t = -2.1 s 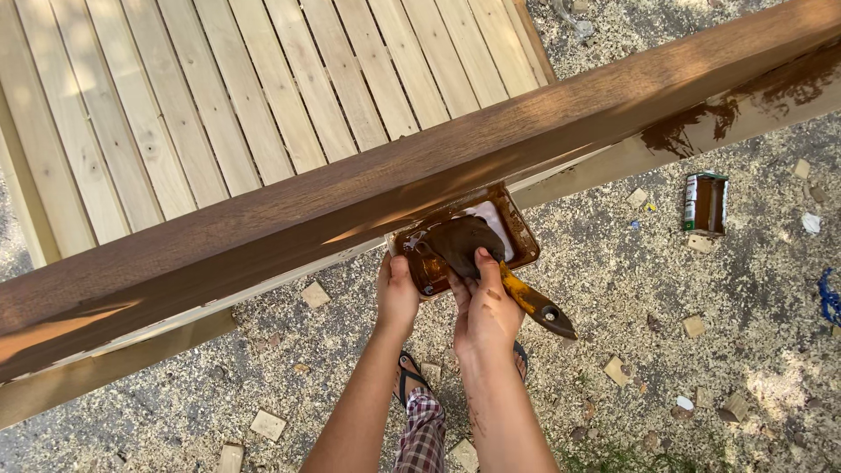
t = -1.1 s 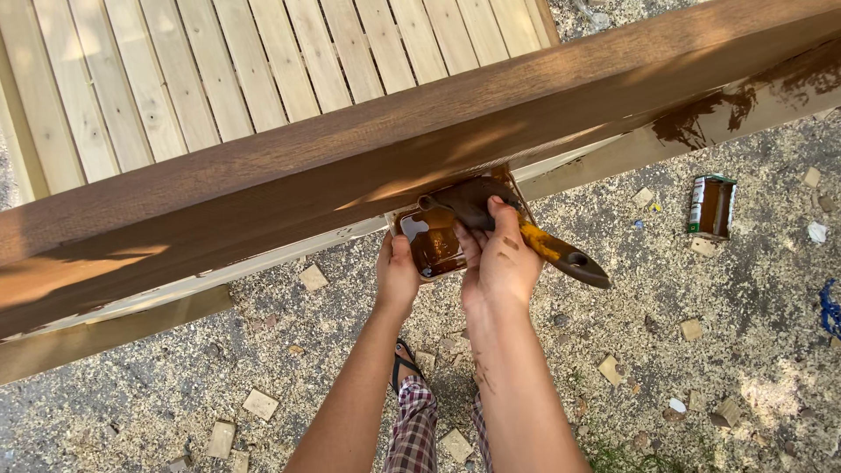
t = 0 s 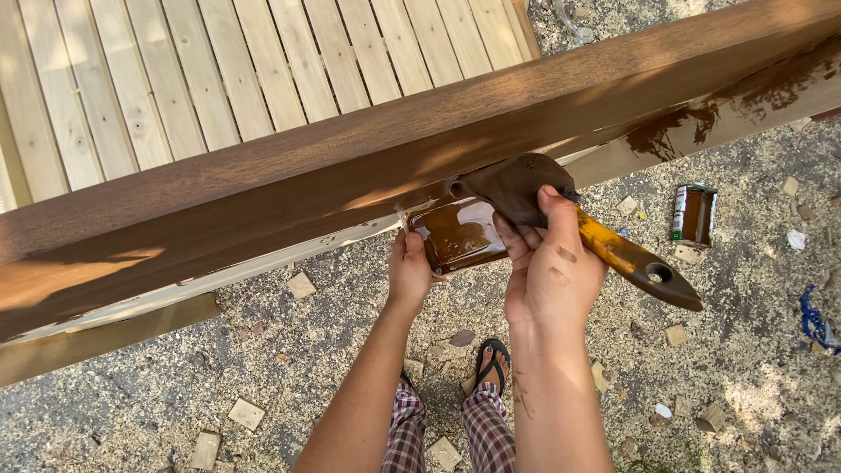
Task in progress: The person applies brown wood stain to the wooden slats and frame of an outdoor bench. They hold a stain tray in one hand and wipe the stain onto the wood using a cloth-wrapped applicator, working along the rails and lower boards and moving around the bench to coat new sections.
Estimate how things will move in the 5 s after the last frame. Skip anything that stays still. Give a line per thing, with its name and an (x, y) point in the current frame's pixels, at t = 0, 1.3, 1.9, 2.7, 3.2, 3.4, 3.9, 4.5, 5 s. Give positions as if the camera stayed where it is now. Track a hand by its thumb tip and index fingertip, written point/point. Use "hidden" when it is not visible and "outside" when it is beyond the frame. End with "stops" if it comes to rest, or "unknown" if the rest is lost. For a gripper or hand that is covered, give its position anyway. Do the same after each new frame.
rectangular plastic stain tray: (463, 227) (483, 221) (475, 221) (481, 221) (478, 221) (474, 228) (419, 244) (411, 247) (383, 256)
cloth-wrapped brush with yellow handle: (578, 223) (619, 213) (597, 236) (594, 204) (588, 208) (493, 254) (487, 265) (347, 312) (413, 270)
left hand: (413, 233)/(424, 230) (428, 224)/(434, 221) (429, 222)/(423, 221) (430, 230)/(435, 225) (424, 231)/(435, 223) (403, 235)/(414, 228) (367, 247)/(364, 242) (333, 262)/(339, 253) (320, 266)/(330, 259)
right hand: (553, 202)/(546, 196) (597, 184)/(590, 183) (578, 218)/(575, 207) (579, 185)/(591, 176) (572, 186)/(580, 183) (478, 234)/(491, 220) (458, 248)/(473, 230) (323, 300)/(331, 254) (390, 260)/(397, 241)

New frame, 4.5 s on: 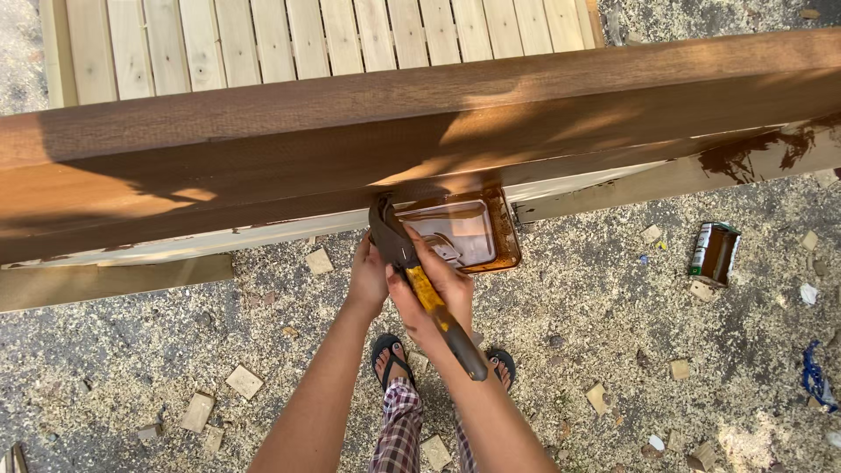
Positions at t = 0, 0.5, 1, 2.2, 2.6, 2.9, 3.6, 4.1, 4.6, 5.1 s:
rectangular plastic stain tray: (453, 234) (427, 238) (420, 234) (335, 252) (346, 248) (321, 259) (330, 260) (374, 250) (430, 238) (495, 263)
cloth-wrapped brush with yellow handle: (418, 279) (480, 250) (585, 246) (305, 283) (250, 292) (353, 268) (475, 248) (560, 244) (544, 247) (562, 286)
left hand: (375, 236)/(379, 230) (366, 237)/(372, 233) (341, 231)/(356, 226) (251, 247)/(269, 243) (256, 263)/(276, 254) (241, 273)/(270, 257) (243, 282)/(266, 270) (295, 269)/(306, 263) (361, 246)/(368, 238) (441, 277)/(443, 256)
right hand: (395, 263)/(410, 218) (459, 235)/(466, 219) (570, 222)/(593, 210) (288, 262)/(328, 230) (220, 286)/(236, 262) (336, 248)/(337, 238) (458, 229)/(486, 204) (537, 227)/(557, 207) (530, 229)/(553, 220) (554, 268)/(564, 255)

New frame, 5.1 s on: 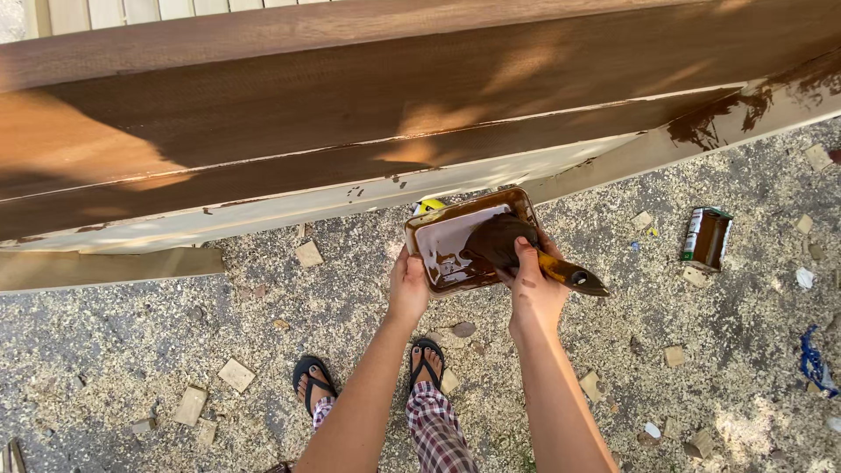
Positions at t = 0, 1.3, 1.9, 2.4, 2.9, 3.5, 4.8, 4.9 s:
rectangular plastic stain tray: (470, 242) (488, 215) (489, 211) (520, 203) (537, 205) stops
cloth-wrapped brush with yellow handle: (532, 259) (543, 226) (529, 215) (578, 202) (594, 203) (582, 196) (583, 209) (587, 215)
left hand: (415, 254)/(421, 239) (448, 222)/(450, 216) (449, 217)/(443, 211) (482, 204)/(483, 197) (494, 202)/(507, 204) (500, 207)/(506, 201) (500, 206)/(512, 204) (498, 207)/(510, 211)
right hand: (523, 240)/(535, 229) (534, 206)/(544, 201) (523, 196)/(536, 198) (574, 181)/(588, 179) (593, 182)/(605, 182) (578, 175)/(586, 178) (579, 194)/(590, 195) (581, 197)/(594, 198)

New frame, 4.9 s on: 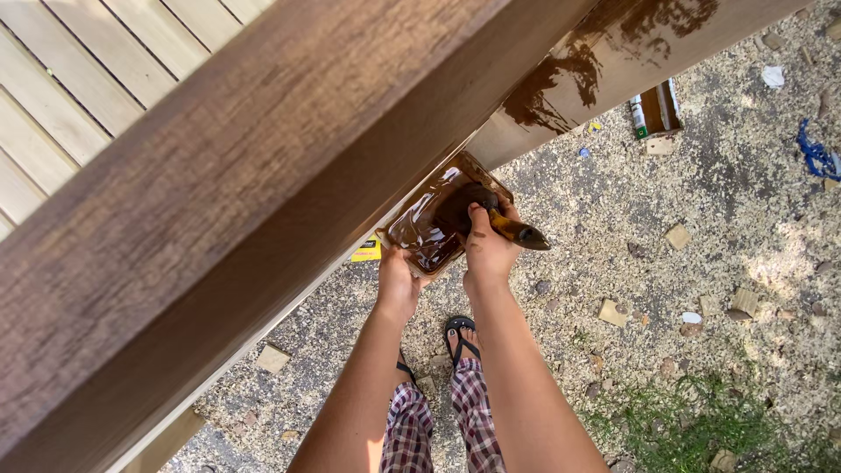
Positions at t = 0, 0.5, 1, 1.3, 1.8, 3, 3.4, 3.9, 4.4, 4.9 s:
cloth-wrapped brush with yellow handle: (491, 218) (500, 191) (474, 195) (497, 207) (524, 214) (517, 193) (496, 199) (496, 200) (525, 220) (511, 217)
left hand: (400, 248)/(418, 239) (404, 251)/(406, 235) (402, 249)/(409, 240) (404, 251)/(406, 238) (405, 251)/(396, 232) (404, 253)/(403, 238) (403, 253)/(399, 238) (403, 252)/(403, 235) (402, 251)/(398, 235) (403, 251)/(407, 234)
right hand: (472, 205)/(490, 191) (478, 171)/(497, 143) (454, 190)/(463, 181) (477, 195)/(481, 198) (496, 189)/(514, 178) (494, 181)/(505, 164) (481, 192)/(494, 178) (490, 190)/(497, 176) (509, 207)/(521, 197) (493, 212)/(497, 200)

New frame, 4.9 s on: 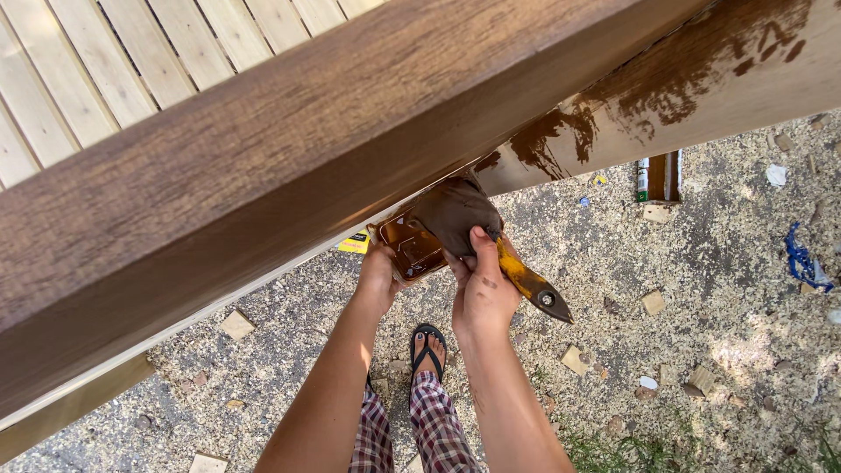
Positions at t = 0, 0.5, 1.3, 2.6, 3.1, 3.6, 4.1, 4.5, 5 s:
rectangular plastic stain tray: (426, 234) (422, 235) (415, 242) (408, 253) (390, 262) (396, 253) (399, 251) (392, 253) (387, 257)
cloth-wrapped brush with yellow handle: (497, 244) (477, 235) (458, 276) (407, 286) (463, 294) (399, 264) (395, 304) (418, 287) (459, 272)
left hand: (389, 251)/(397, 236) (390, 254)/(396, 232) (368, 265)/(376, 242) (351, 268)/(358, 252) (351, 286)/(346, 263) (340, 263)/(352, 253) (343, 271)/(357, 262) (345, 274)/(355, 252) (347, 278)/(355, 260)
right hand: (481, 236)/(488, 226) (459, 220)/(476, 212) (442, 256)/(459, 248) (390, 269)/(407, 256) (449, 279)/(466, 268) (384, 251)/(389, 251) (378, 283)/(394, 270) (401, 264)/(416, 252) (440, 248)/(464, 241)

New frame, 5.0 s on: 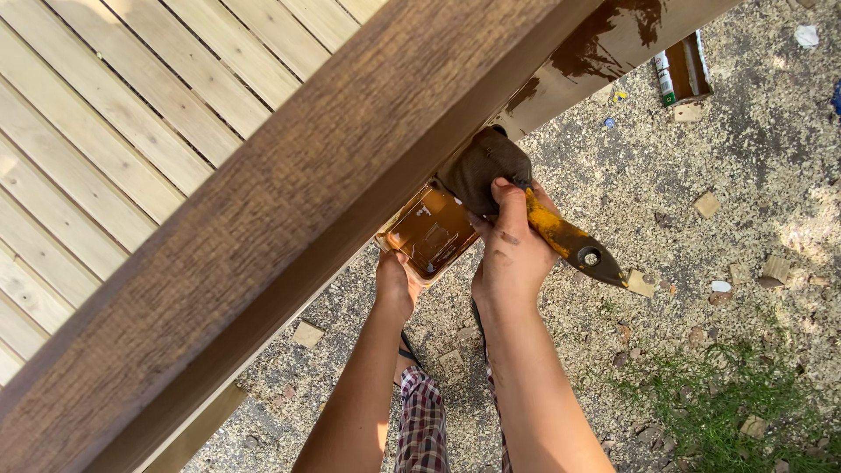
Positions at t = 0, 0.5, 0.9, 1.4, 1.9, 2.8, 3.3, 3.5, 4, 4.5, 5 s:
rectangular plastic stain tray: (436, 226) (447, 216) (441, 219) (444, 213) (443, 220) (404, 252) (397, 260) (394, 262) (392, 266) (404, 256) (411, 249)
cloth-wrapped brush with yellow handle: (530, 208) (453, 247) (468, 213) (442, 227) (451, 227) (491, 206) (477, 209) (407, 268) (456, 232) (421, 256) (536, 144)
left hand: (406, 256)/(406, 238) (403, 252)/(405, 230) (403, 257)/(404, 232) (401, 246)/(406, 243) (399, 255)/(402, 234) (364, 288)/(373, 281) (340, 288)/(366, 287) (343, 292)/(367, 288) (355, 298)/(356, 282) (353, 289)/(369, 276) (370, 284)/(372, 261)
right hand: (507, 188)/(524, 178) (430, 231)/(441, 210) (449, 201)/(457, 181) (430, 215)/(437, 207) (438, 207)/(446, 205) (464, 192)/(479, 194) (450, 199)/(455, 206) (395, 243)/(402, 239) (421, 231)/(420, 230) (405, 241)/(409, 237) (513, 132)/(532, 136)

